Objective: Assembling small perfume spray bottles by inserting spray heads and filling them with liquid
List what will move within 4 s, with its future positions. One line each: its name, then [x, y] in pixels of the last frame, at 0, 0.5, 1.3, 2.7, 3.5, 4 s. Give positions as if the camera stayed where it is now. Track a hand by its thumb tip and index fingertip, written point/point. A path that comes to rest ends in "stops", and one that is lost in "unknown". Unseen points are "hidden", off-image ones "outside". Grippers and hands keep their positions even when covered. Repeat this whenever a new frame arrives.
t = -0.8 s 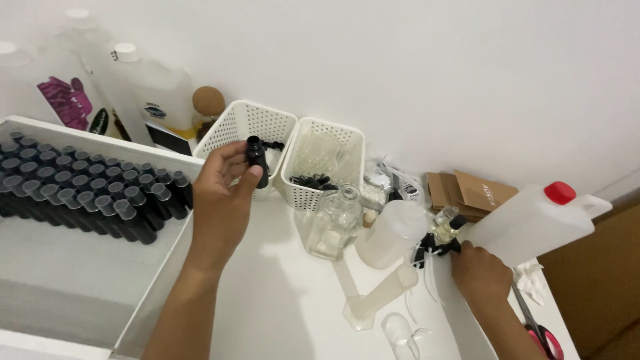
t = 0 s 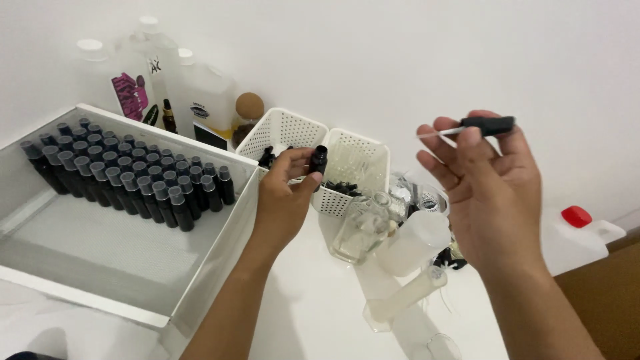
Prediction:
small black bottle: [317, 166] [320, 165] [302, 171] [287, 165] [310, 192] [326, 173]
black spray head with dip tube: [487, 125] [417, 123] [335, 150] [313, 139] [327, 140] [351, 148]
left hand: [317, 175]/[315, 153] [320, 177]/[320, 155] [310, 177]/[316, 152] [305, 159]/[298, 146] [309, 173]/[332, 174] [337, 176]/[335, 149]
right hand: [471, 131]/[473, 122] [404, 125]/[408, 123] [325, 162]/[317, 153] [303, 138]/[326, 154] [317, 144]/[292, 161] [333, 151]/[321, 151]

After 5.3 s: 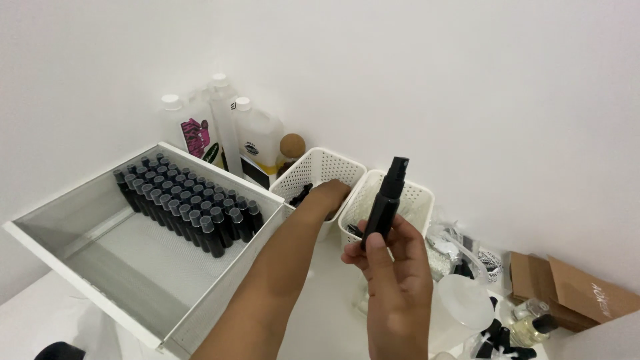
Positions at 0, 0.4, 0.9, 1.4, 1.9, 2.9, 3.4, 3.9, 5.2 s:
small black bottle: [380, 220] [375, 219] [352, 218] [328, 222] [374, 219] [377, 220] [340, 224] [340, 220] [305, 218]
black spray head with dip tube: [396, 175] [389, 175] [350, 180] [318, 183] [381, 178] [382, 180] [328, 184] [333, 184] [310, 183]
small black plastic piece: hidden hidden [322, 134] [305, 164] hidden hidden hidden hidden hidden
clear plastic cap: hidden hidden hidden hidden hidden [333, 135] [317, 165] [326, 172] [311, 170]
left hand: [346, 204]/[346, 205] [343, 194]/[343, 201] [324, 141]/[321, 117] [304, 176]/[303, 135] [307, 199]/[312, 193] [332, 130]/[345, 129] [319, 160]/[333, 166] [329, 166]/[345, 160] [309, 160]/[323, 163]
right hand: [378, 240]/[384, 218] [373, 239]/[377, 216] [353, 234]/[353, 216] [331, 241]/[335, 217] [373, 235]/[377, 216] [378, 234]/[380, 217] [340, 237]/[348, 214] [339, 233]/[349, 208] [401, 234]/[398, 226]

